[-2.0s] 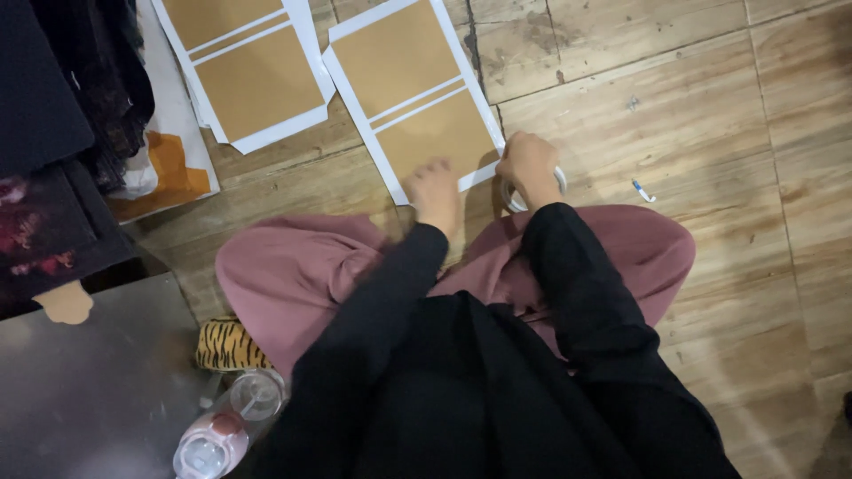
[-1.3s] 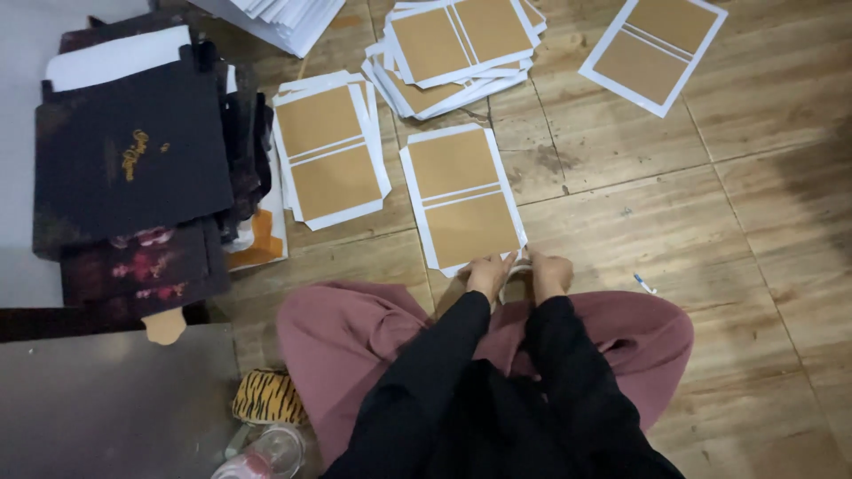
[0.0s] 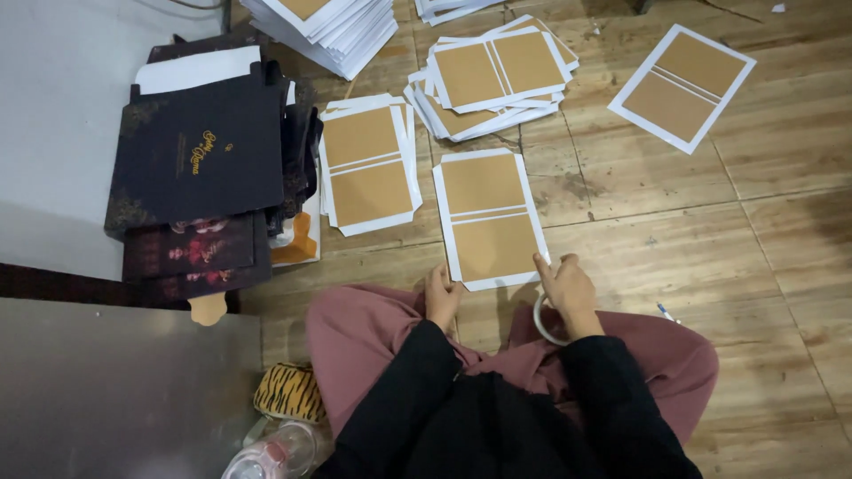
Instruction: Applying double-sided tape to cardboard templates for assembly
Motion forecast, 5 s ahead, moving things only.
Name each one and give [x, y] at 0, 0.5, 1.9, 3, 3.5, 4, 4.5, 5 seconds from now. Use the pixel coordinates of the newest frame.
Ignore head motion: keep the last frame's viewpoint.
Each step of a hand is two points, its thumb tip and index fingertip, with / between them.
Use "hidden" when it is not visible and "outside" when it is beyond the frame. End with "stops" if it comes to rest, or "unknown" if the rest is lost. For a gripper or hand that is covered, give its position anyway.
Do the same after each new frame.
roll of white double-sided tape: [558, 317] [550, 315] [549, 306] [567, 290] [552, 296] [504, 226] [535, 318] [520, 329]
brown cardboard template with white flaps: [489, 216] [489, 213] [472, 212] [495, 218] [485, 236] stops
left hand: [458, 285]/[444, 264] [454, 279]/[444, 264] [439, 274]/[433, 270] [431, 228]/[425, 214] [526, 345]/[542, 357] [542, 380]/[552, 388] [538, 421]/[542, 430] [571, 361]/[572, 367]
right hand: [539, 256]/[566, 265] [515, 261]/[545, 254] [544, 252]/[546, 259] [587, 244]/[591, 254] [550, 257]/[565, 256] [487, 184]/[512, 195] [534, 260]/[521, 274] [497, 289]/[505, 293]

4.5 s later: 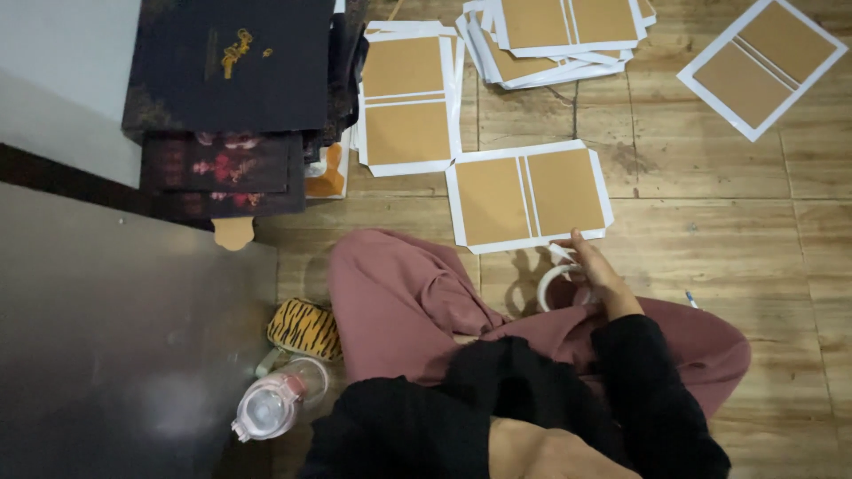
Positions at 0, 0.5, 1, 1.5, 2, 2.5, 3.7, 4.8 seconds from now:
roll of white double-sided tape: [564, 290] [547, 299] [539, 296] [534, 302] [532, 302] [542, 273] [567, 258] [541, 257]
brown cardboard template with white flaps: [527, 197] [527, 197] [527, 197] [527, 197] [509, 205] [517, 197] [397, 122] [390, 137]
left hand: [589, 400]/[589, 408] [642, 347]/[637, 353] [649, 456]/[649, 448] outside [463, 252]/[463, 250] [452, 225]/[438, 210] [390, 163]/[370, 177] [493, 83]/[493, 89]
right hand: [577, 231]/[556, 243] [533, 255]/[535, 260] [539, 271]/[534, 267] [529, 277]/[526, 278] [518, 273]/[519, 277] [529, 233]/[539, 232] [570, 215]/[581, 214] [525, 225]/[527, 227]

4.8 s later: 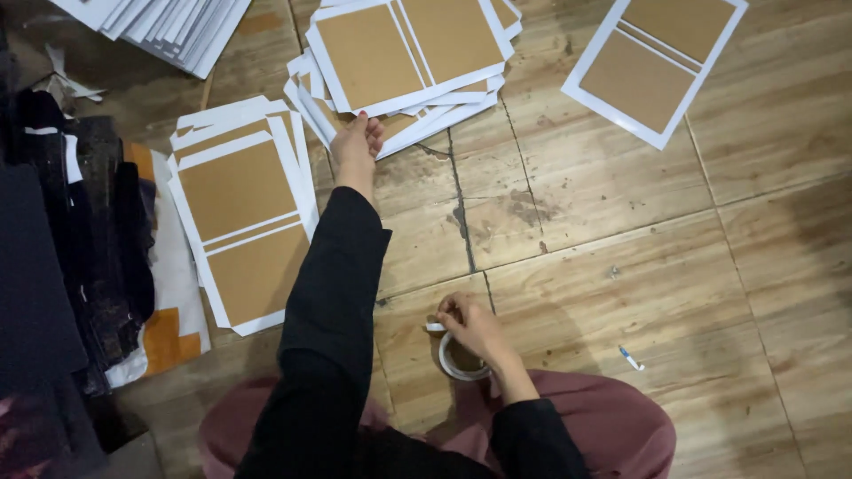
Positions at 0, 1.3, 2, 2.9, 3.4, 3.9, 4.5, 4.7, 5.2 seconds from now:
roll of white double-sided tape: [466, 354] [473, 378] [465, 388] [466, 378] [465, 380] [471, 382] [550, 351] [572, 320] [592, 310]
brown cardboard template with white flaps: [410, 43] [454, 288] [456, 289] [457, 288] [456, 286] [454, 280] [455, 278] [457, 277] [461, 280]
left hand: [360, 114]/[363, 121] [405, 365]/[401, 333] [403, 365]/[398, 329] [407, 362]/[400, 325] [418, 363]/[399, 325] [404, 345]/[390, 298] [399, 343]/[392, 299] [408, 352]/[395, 297] [415, 355]/[399, 298]
right hand: [439, 316]/[443, 311] [442, 358]/[447, 350] [433, 371]/[436, 365] [439, 352]/[442, 345] [437, 353]/[440, 346] [441, 360]/[442, 352] [511, 336]/[517, 325] [538, 314]/[543, 304] [565, 298]/[571, 290]

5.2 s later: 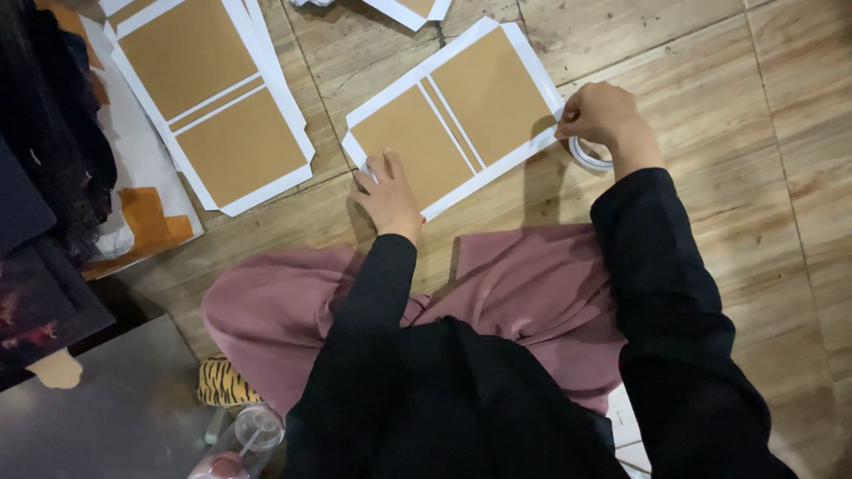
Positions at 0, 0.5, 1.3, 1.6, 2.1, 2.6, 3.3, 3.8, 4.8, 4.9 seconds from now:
roll of white double-sided tape: [594, 146] [598, 143] [594, 149] [593, 148] [602, 143] [572, 169] [555, 184] [573, 174] [534, 213] [533, 213]
brown cardboard template with white flaps: [451, 125] [452, 124] [453, 125] [452, 125] [452, 125] [442, 127] [444, 131] [447, 132] [428, 145] [424, 142]
left hand: [409, 213]/[386, 150] [416, 217]/[387, 150] [410, 214]/[387, 150] [409, 212]/[386, 150] [422, 209]/[402, 151] [465, 270]/[438, 216] [512, 179]/[531, 156] [518, 199]/[533, 154] [364, 193]/[354, 193] [381, 201]/[361, 195]
right hand: [565, 136]/[572, 127] [574, 127]/[574, 117] [564, 132]/[573, 125] [565, 130]/[572, 125] [566, 127]/[580, 116] [540, 145]/[557, 138] [547, 150]/[555, 149] [603, 118]/[597, 135] [499, 164]/[548, 135] [496, 167]/[543, 142]

